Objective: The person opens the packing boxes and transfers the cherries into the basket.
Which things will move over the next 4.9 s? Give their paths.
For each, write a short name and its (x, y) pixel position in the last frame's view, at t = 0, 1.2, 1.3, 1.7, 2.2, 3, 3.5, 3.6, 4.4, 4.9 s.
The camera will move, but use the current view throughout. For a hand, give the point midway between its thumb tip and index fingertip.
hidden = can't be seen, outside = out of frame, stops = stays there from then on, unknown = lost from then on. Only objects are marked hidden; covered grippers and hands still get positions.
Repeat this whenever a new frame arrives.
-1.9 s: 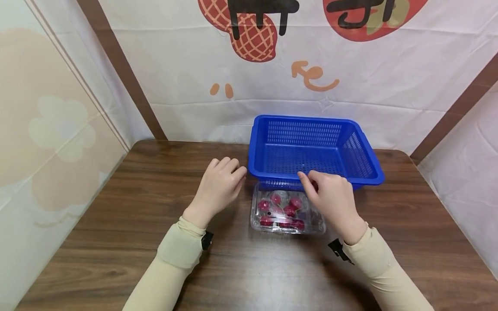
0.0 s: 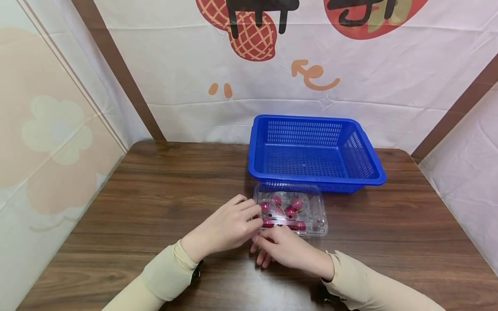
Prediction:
right hand: (242, 246) (235, 252) (235, 252) (234, 246) (240, 240) (246, 235) stops

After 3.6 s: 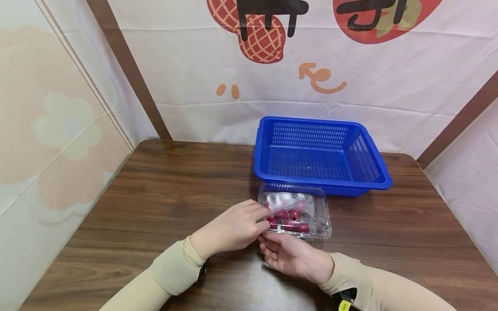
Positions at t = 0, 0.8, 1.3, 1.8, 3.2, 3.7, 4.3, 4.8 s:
left hand: (253, 227) (253, 224) (254, 224) (254, 225) (292, 235) (315, 239) (322, 234) (320, 232)
right hand: (252, 233) (252, 234) (253, 234) (253, 235) (295, 242) (317, 239) (321, 233) (321, 234)

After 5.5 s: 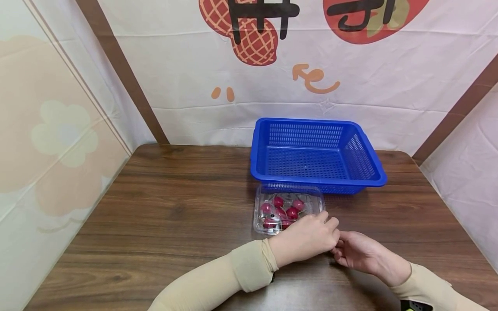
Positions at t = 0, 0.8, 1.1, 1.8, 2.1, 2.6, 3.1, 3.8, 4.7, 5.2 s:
left hand: (319, 232) (320, 231) (321, 231) (319, 230) (321, 230) (316, 231) (290, 219) (278, 213) (277, 206) (278, 199)
right hand: (319, 234) (320, 235) (321, 236) (322, 239) (322, 238) (317, 231) (317, 229) (309, 228) (311, 225) (315, 227)

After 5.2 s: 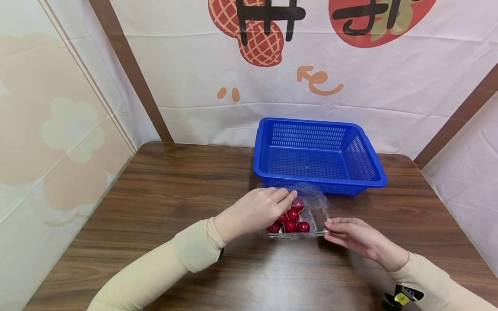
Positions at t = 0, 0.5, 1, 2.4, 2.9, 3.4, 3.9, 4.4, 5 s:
clear plastic clamshell box: (294, 213) (298, 216) (300, 217) (298, 226) (294, 225) (290, 225) (286, 227) (282, 225) (282, 222)
left hand: (280, 196) (282, 193) (282, 190) (252, 188) (240, 193) (231, 199) (222, 205) stops
right hand: (315, 225) (321, 223) (325, 219) (333, 216) (331, 213) (332, 211) (323, 206) (316, 201) (322, 197)

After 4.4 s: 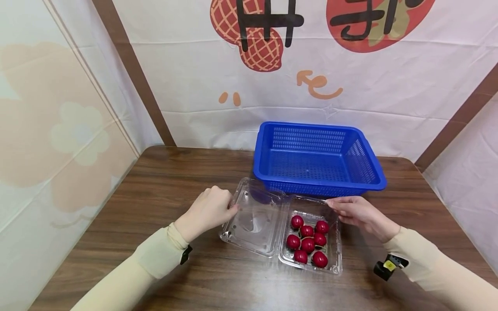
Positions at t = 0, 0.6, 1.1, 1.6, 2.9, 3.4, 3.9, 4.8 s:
left hand: (220, 208) (220, 207) (221, 209) (223, 212) (226, 219) (226, 218) (229, 210) (270, 212)
right hand: (317, 203) (323, 199) stops

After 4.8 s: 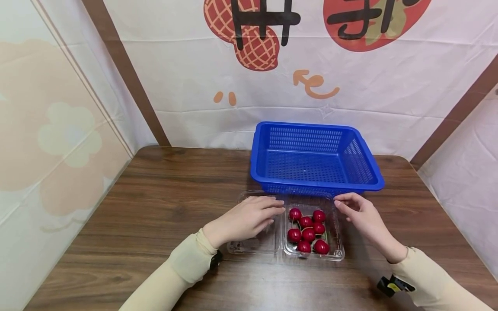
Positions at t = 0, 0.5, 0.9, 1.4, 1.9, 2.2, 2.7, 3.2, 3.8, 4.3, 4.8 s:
right hand: (324, 200) (322, 200) (316, 198) (302, 203) (292, 208) (290, 209) (285, 212) stops

